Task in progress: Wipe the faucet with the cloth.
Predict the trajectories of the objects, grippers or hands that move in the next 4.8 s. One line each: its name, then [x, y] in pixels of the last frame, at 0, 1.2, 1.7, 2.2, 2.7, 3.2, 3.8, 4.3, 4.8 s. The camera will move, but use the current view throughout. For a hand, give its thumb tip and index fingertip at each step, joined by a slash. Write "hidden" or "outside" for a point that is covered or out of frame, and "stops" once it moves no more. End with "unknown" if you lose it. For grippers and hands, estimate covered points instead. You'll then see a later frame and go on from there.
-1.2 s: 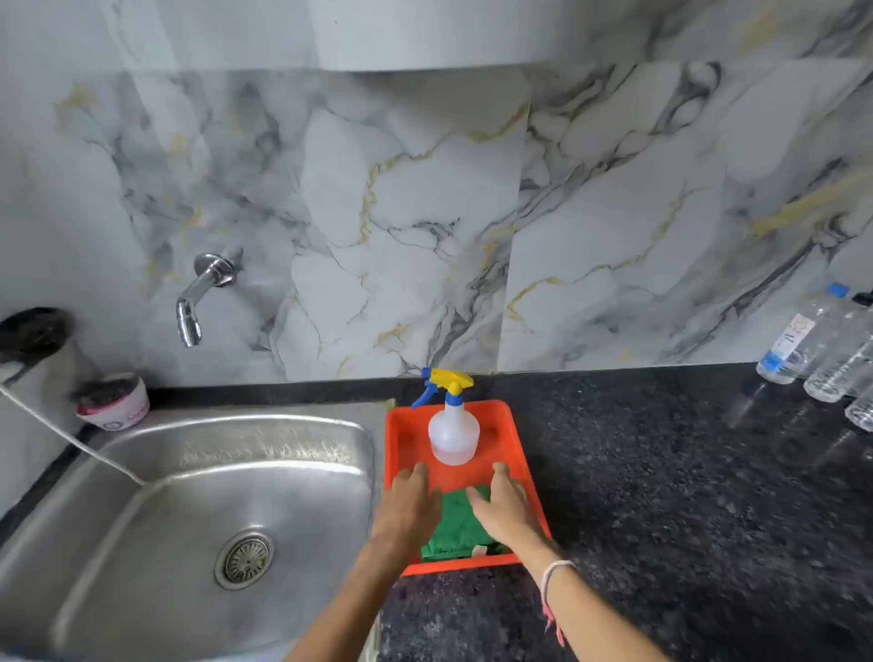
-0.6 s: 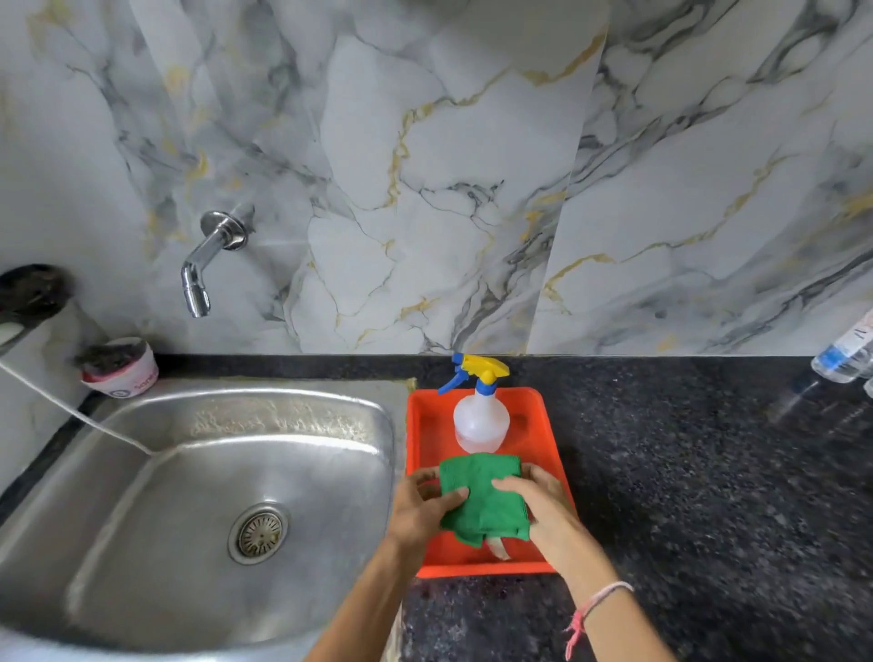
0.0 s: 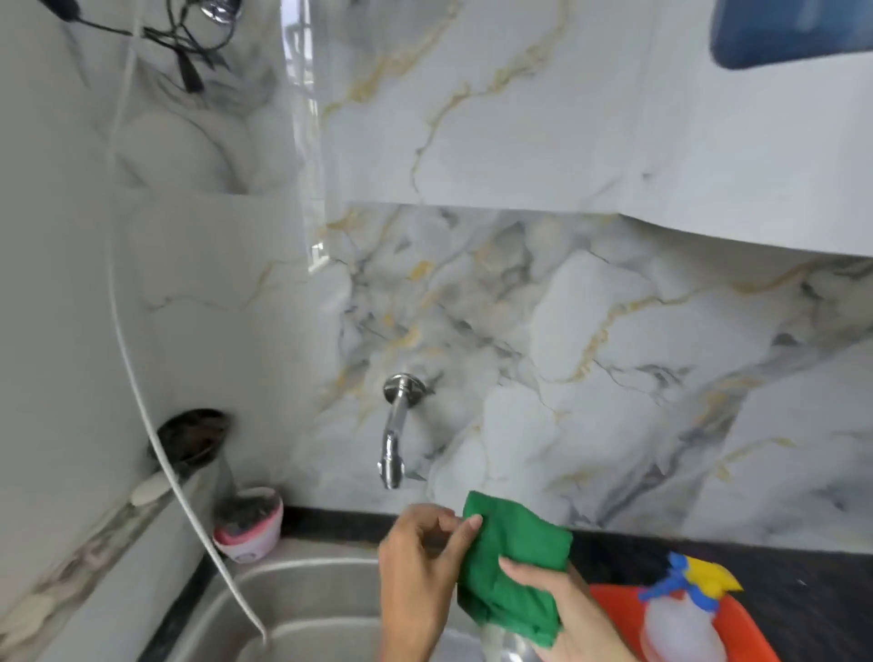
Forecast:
green cloth: [513, 564] [425, 454] [427, 417] [376, 392] [379, 422] [423, 492] [382, 469] [365, 393] [378, 451]
left hand: [480, 517]/[468, 533] [357, 308]/[351, 268] stops
right hand: [488, 569]/[475, 525] [419, 471]/[419, 456] [433, 420]/[431, 406] [356, 403]/[382, 384] [373, 464]/[376, 415] [432, 483]/[419, 473] [399, 443]/[379, 457] [355, 414]/[374, 377] [369, 486]/[364, 447]

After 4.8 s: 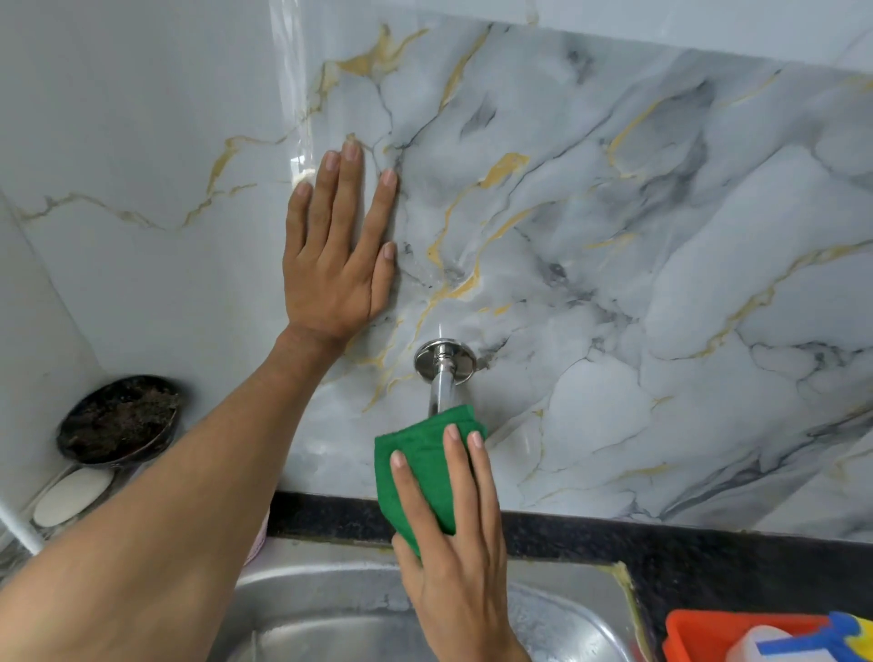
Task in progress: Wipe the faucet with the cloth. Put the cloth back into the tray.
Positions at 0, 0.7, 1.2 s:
green cloth: [428, 475] outside outside
left hand: [378, 238]/[376, 165] outside outside
right hand: [406, 513]/[399, 459] outside outside

